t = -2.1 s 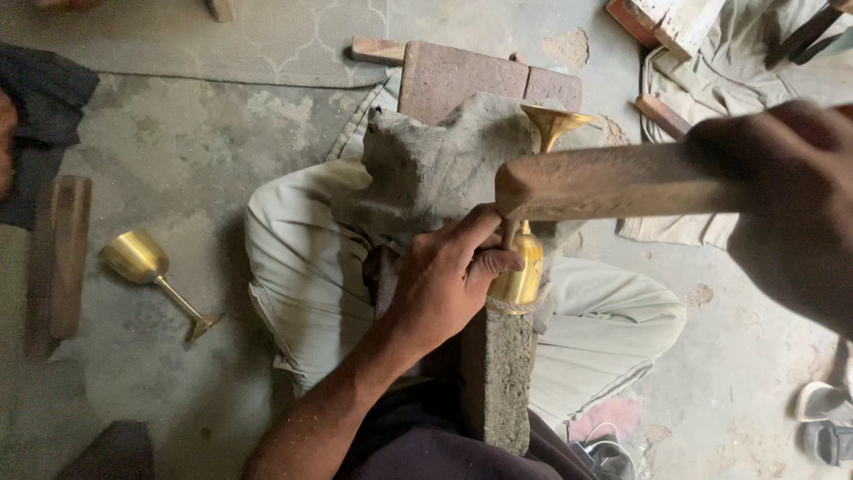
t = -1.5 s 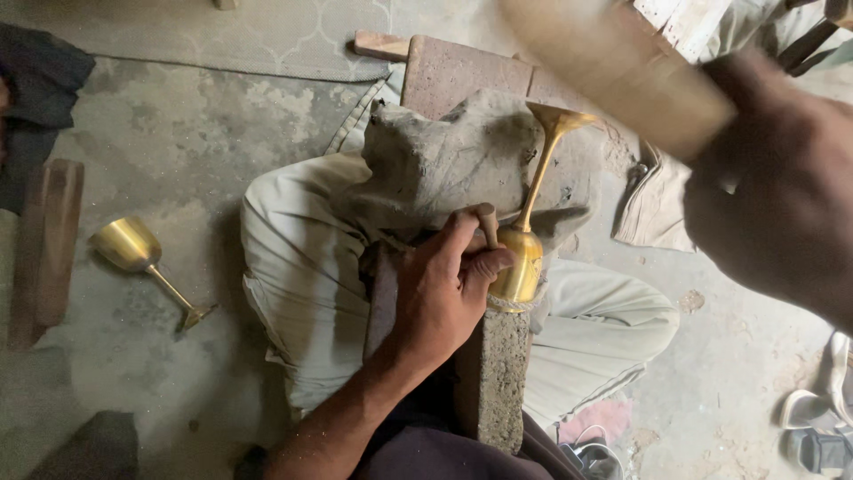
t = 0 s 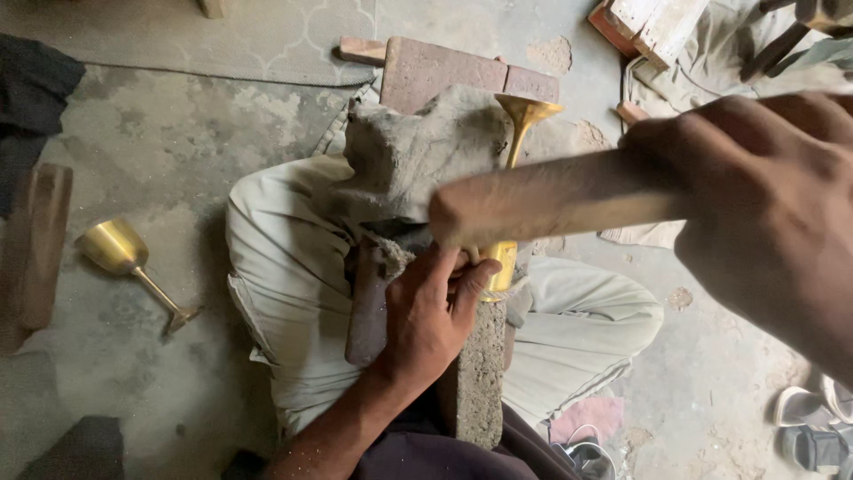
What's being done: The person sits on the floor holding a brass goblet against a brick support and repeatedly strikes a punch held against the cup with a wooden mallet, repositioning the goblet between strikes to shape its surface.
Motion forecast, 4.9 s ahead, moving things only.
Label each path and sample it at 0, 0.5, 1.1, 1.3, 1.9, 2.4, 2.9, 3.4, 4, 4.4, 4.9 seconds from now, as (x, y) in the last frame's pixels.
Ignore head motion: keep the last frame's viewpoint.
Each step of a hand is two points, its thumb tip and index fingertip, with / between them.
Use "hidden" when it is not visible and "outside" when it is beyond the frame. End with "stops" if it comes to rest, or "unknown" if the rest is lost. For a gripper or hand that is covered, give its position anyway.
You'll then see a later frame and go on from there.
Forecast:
wooden mallet bar: (613, 189) (658, 195) (668, 227) (697, 226) (653, 216) (659, 230) (649, 253) (641, 273) (713, 258) (648, 284) (710, 284)
small metal punch: (472, 253) (469, 250) (433, 219) (486, 215) (497, 225) (501, 232) (530, 240) (536, 248) (531, 256) (537, 265) (531, 267)
left hand: (495, 271)/(476, 238) (491, 273)/(472, 245) (463, 237)/(434, 222) (503, 248)/(487, 202) (503, 254)/(499, 215) (509, 260)/(500, 225) (521, 266)/(529, 232) (525, 273)/(543, 236) (520, 282)/(548, 240) (515, 286)/(547, 257) (517, 291)/(545, 254)
right hand: (681, 172)/(638, 148) (693, 209)/(705, 156) (726, 245)/(713, 199) (712, 245)/(729, 193) (684, 227)/(657, 188) (674, 227)/(654, 203) (669, 263)/(660, 235) (641, 286)/(652, 257) (636, 291)/(671, 256) (638, 289)/(668, 263) (652, 290)/(679, 265)

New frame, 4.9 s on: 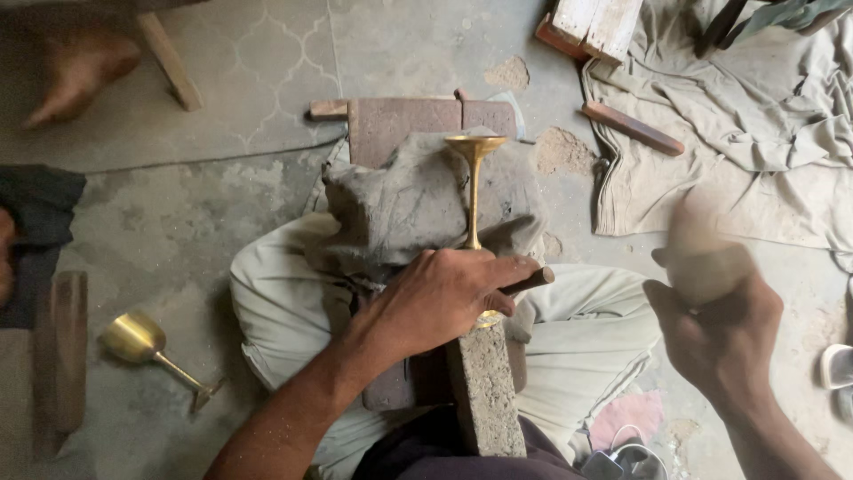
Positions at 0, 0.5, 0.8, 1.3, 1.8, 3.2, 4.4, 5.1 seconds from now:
wooden mallet bar: (706, 264) (752, 236) (702, 198) (627, 92) (568, 59) (613, 54) (567, 148) (617, 169)
small metal punch: (525, 283) (448, 247) (457, 232) (468, 231) (460, 230) (481, 210) (460, 254) (464, 265)
left hand: (517, 309)/(535, 267) (475, 253)/(462, 240) (482, 254)/(460, 221) (489, 253)/(469, 214) (491, 247)/(463, 222) (504, 232)/(478, 209) (486, 267)/(465, 245) (492, 273)/(482, 259)
right hand: (651, 281)/(671, 251) (713, 292)/(771, 255) (702, 256)/(740, 206) (657, 160)/(649, 116) (639, 107)/(593, 71) (665, 101)/(614, 92) (624, 118)/(573, 100) (635, 189)/(637, 138)

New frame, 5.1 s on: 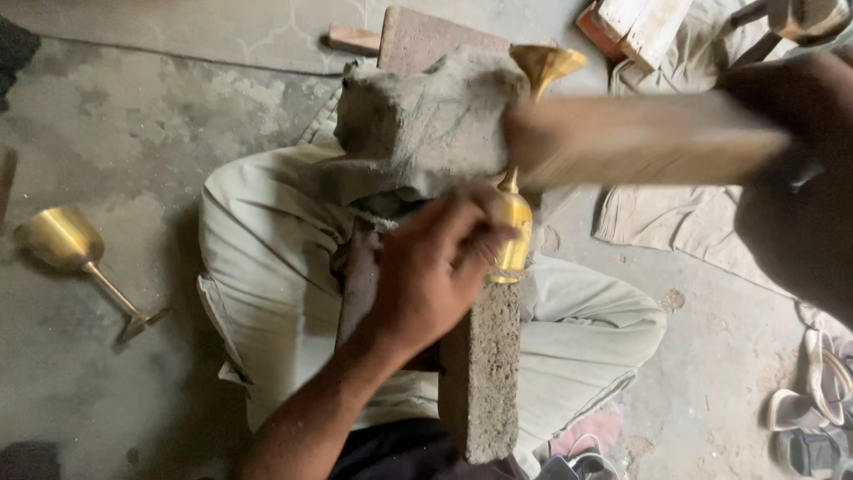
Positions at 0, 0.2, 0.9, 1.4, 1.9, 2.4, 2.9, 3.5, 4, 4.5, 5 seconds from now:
wooden mallet bar: (673, 139) (608, 164) (707, 133) (670, 170) (711, 117) (661, 203) (648, 219) (753, 262) (720, 267) (673, 323) (760, 402)
small metal punch: (482, 216) (425, 175) (530, 190) (537, 189) (509, 208) hidden hidden (514, 225) (538, 248) (534, 271) (532, 299)
left hand: (513, 230)/(504, 213) (457, 192)/(433, 177) (538, 230)/(538, 176) (533, 231)/(532, 185) (518, 244)/(512, 199) (501, 260)/(489, 235) (491, 270)/(481, 241) (521, 260)/(529, 214) (537, 276)/(561, 229) (514, 295)/(552, 253) (501, 289)/(564, 278)
right hand: (689, 164)/(705, 106) (550, 214)/(582, 191) (667, 233)/(706, 173) (734, 224)/(740, 177) (737, 171)/(708, 127) (753, 213)/(709, 166) (744, 205)/(696, 165) (765, 274)/(777, 265) (737, 289)/(741, 258) (699, 333)/(705, 305) (666, 381)/(677, 372)

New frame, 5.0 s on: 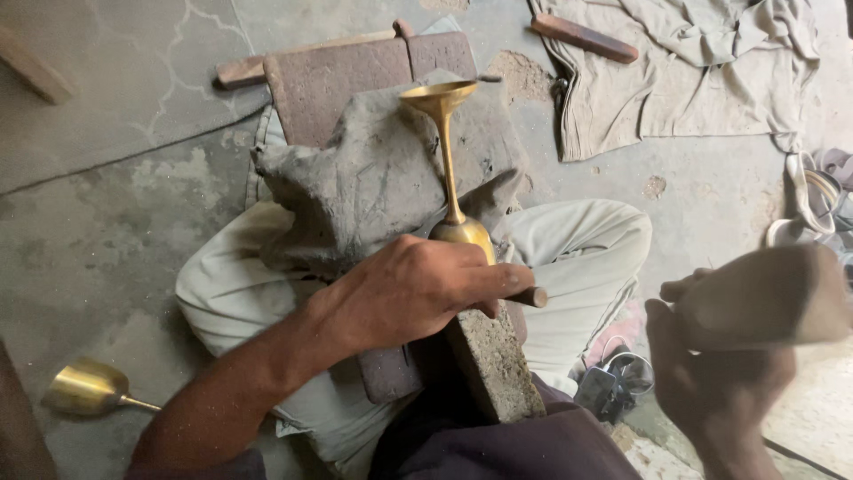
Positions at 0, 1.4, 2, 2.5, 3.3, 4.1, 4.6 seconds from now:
wooden mallet bar: (753, 300) (493, 182) (636, 182) (601, 210) (649, 132) (681, 139) (590, 191)
small metal punch: (522, 295) (383, 275) (426, 261) (453, 244) (497, 216) (502, 221) (456, 252)
left hand: (492, 289)/(544, 271) (425, 278)/(396, 267) (460, 258)/(437, 261) (446, 268)/(423, 259) (497, 248)/(499, 193) (504, 254)/(505, 198) (462, 270)/(437, 257)
right hand: (667, 304)/(674, 295) (477, 257)/(488, 202) (642, 181)/(625, 137) (635, 196)/(581, 146) (677, 163)/(684, 115) (646, 193)/(665, 145) (644, 170)/(622, 111)

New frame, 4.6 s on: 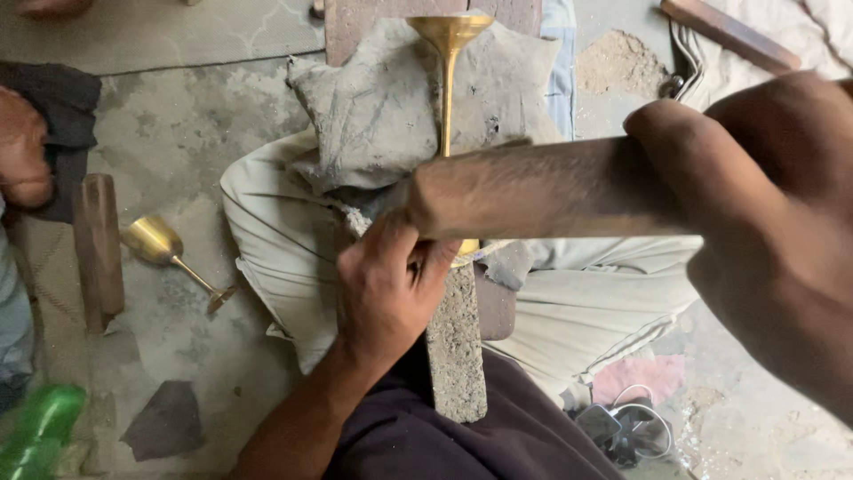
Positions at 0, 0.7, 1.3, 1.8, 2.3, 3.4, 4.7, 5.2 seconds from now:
wooden mallet bar: (606, 187) (589, 272) (627, 282) (613, 278) (745, 263) (671, 197) (564, 277) (589, 271)
small metal punch: (449, 213) (387, 236) (542, 234) (543, 250) (527, 226) (503, 211) hidden hidden
left hand: (457, 236)/(435, 215) (440, 233)/(403, 216) (507, 227)/(555, 218) (505, 236)/(521, 235) (500, 240)/(530, 209) (510, 228)/(520, 188) (478, 246)/(458, 236) (470, 232)/(442, 224)
right hand: (679, 179)/(669, 99) (684, 284)/(660, 213) (605, 327)/(644, 292) (616, 300)/(644, 268) (671, 294)/(729, 269) (736, 212)/(708, 165) (650, 268)/(604, 190) (706, 256)/(652, 175)

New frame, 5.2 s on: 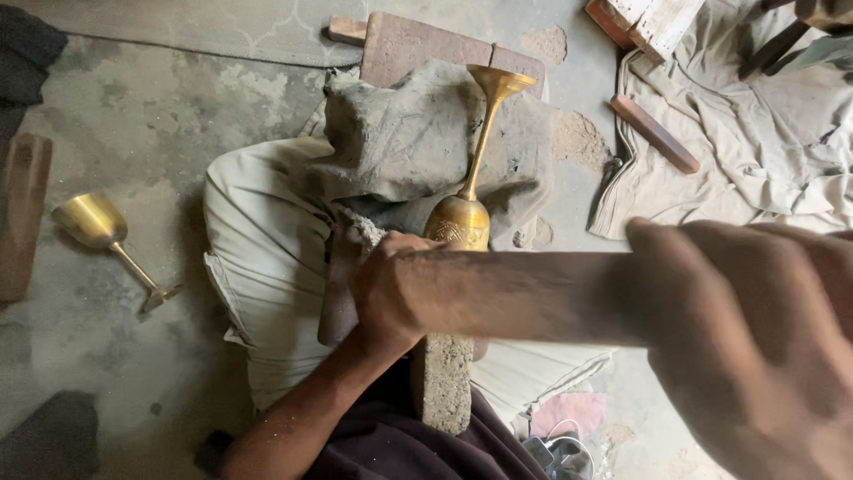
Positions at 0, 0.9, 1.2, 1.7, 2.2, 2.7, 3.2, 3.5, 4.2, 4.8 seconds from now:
wooden mallet bar: (586, 296) (576, 204) (628, 225) (663, 267) (680, 271) (709, 260) (656, 185) (611, 209) (581, 254) (653, 317)
small metal punch: hidden hidden hidden (520, 251) (505, 248) (520, 255) (476, 237) (458, 241) (498, 255) (530, 266)
left hand: (458, 257)/(435, 247) (459, 267)/(444, 247) (485, 268)/(474, 233) (483, 249)/(527, 227) (488, 263)/(513, 237) (480, 245)/(521, 241) (482, 264)/(488, 215) (478, 259)/(464, 233) (457, 268)/(433, 258) (499, 280)/(534, 252)
right hand: (674, 292)/(649, 223) (669, 193)/(632, 147) (693, 220)/(658, 197) (679, 275)/(689, 260) (678, 300)/(702, 285) (655, 266)/(698, 245) (675, 213)/(673, 171) (671, 208)/(647, 166) (669, 268)/(628, 215) (595, 348)/(632, 328)

